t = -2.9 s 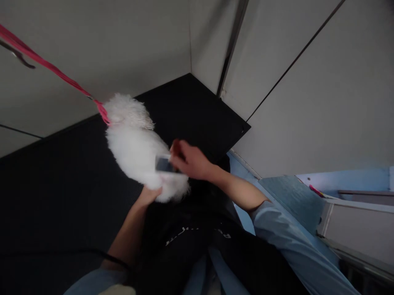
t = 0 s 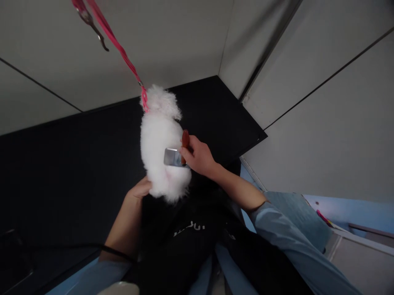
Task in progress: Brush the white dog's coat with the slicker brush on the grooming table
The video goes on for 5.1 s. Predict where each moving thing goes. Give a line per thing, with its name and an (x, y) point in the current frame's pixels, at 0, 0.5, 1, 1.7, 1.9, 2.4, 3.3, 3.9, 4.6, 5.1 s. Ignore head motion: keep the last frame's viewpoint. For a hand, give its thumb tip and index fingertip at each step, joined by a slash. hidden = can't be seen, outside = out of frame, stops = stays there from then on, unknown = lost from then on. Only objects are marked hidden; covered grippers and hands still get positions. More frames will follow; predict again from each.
slicker brush with wooden handle: (178, 154) (180, 159) (177, 172) (184, 166) (201, 143) (197, 150) (203, 144) (189, 158) (195, 150) (190, 164)
right hand: (174, 156)/(179, 153) (180, 153)/(185, 151) (180, 155)/(185, 153) (189, 158)/(194, 152) (194, 152)/(198, 147) (196, 154)/(198, 149) (200, 151)/(202, 146) (193, 153)/(197, 149) (192, 153)/(196, 149) (195, 158)/(199, 154)

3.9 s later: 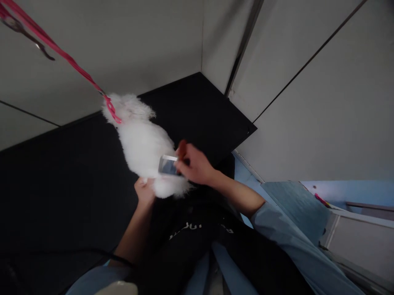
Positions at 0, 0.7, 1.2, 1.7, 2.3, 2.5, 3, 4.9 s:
slicker brush with wooden handle: (173, 162) (178, 154) (175, 169) (175, 171) (174, 177) (185, 155) (197, 162) (190, 168)
left hand: (154, 177)/(152, 181) (155, 178)/(152, 181) (158, 178)/(154, 181) (157, 177)/(153, 177) (156, 177)/(153, 177) (154, 177)/(152, 178) (157, 176)/(153, 176) (178, 174)/(174, 172)
right hand: (177, 157)/(180, 152) (176, 157)/(179, 152) (179, 161)/(183, 156) (183, 162)/(186, 155) (181, 164)/(184, 157) (184, 160)/(188, 153) (192, 168)/(195, 162) (194, 162)/(198, 159)

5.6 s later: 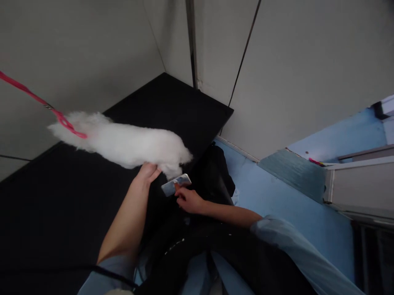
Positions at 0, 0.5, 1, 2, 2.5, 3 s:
slicker brush with wooden handle: (176, 185) (169, 160) (175, 170) (181, 169) (171, 164) (175, 180)
right hand: (175, 194)/(172, 191) (164, 186)/(168, 184) (168, 187)/(171, 186) (174, 186)/(176, 183) (169, 182)/(172, 181) (169, 185)/(170, 186)

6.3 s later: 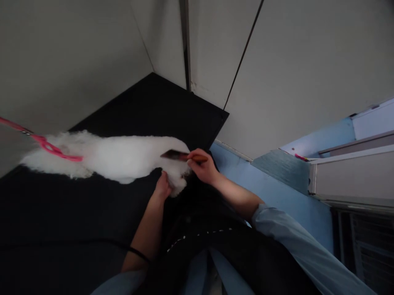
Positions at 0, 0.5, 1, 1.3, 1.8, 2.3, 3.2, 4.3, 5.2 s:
slicker brush with wooden handle: (180, 157) (180, 140) (174, 162) (179, 152) (170, 169) (167, 182) (162, 175) (156, 181) (163, 161)
left hand: (166, 166)/(171, 169) (177, 175)/(172, 172) (179, 176)/(172, 172) (179, 176)/(173, 172) (182, 178)/(174, 175) (183, 182)/(174, 178) (180, 190)/(171, 188) (183, 194)/(176, 192) (176, 200)/(171, 197)
right hand: (181, 162)/(182, 162) (178, 156)/(178, 154) (177, 159)/(178, 158) (177, 158)/(178, 157) (169, 166)/(174, 166) (164, 175)/(169, 172) (161, 168)/(164, 165) (154, 178)/(157, 173) (159, 168)/(161, 165)

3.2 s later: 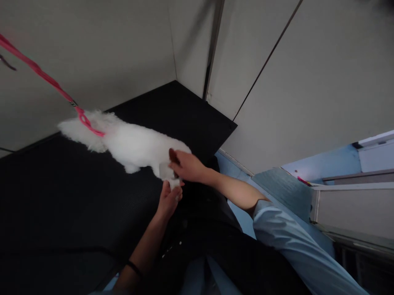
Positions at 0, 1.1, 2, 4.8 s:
slicker brush with wooden handle: (169, 167) (163, 172) (173, 155) (173, 175)
left hand: (182, 186)/(174, 183) (183, 192)/(177, 188) (176, 197)/(171, 192) unknown
right hand: (170, 160)/(174, 158) (162, 168)/(166, 165) (168, 160)/(171, 158) (169, 197)/(164, 196)

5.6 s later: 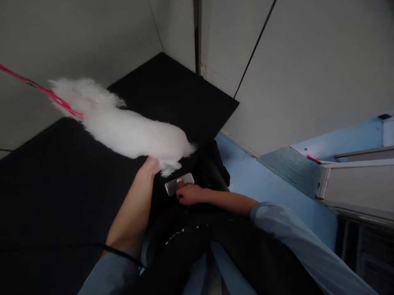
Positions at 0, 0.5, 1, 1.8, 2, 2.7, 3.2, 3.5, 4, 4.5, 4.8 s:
slicker brush with wooden handle: (180, 184) (192, 173) (171, 154) (171, 141) (163, 155) (156, 172) (159, 165) (154, 141) (144, 150) (150, 159) (146, 135)
fluffy white dog: (128, 132) (124, 128) (119, 133) (120, 130) (124, 131) stops
left hand: (166, 140)/(168, 144) (172, 169)/(168, 170) (159, 188)/(157, 188) (146, 190)/(156, 191) (145, 189)/(156, 190) (146, 188)/(155, 187) (153, 188)/(158, 182) (155, 189)/(159, 177) (162, 189)/(171, 180) (164, 191)/(172, 182) (162, 193)/(170, 183)
right hand: (176, 194)/(175, 195) (184, 196)/(184, 183) (172, 161)/(176, 164) (170, 153)/(175, 152) (168, 156)/(172, 156) (166, 160)/(171, 160) (162, 152)/(165, 150) (150, 143)/(155, 142) (136, 149)/(144, 144) (142, 151)/(150, 147) (143, 143)/(150, 139)

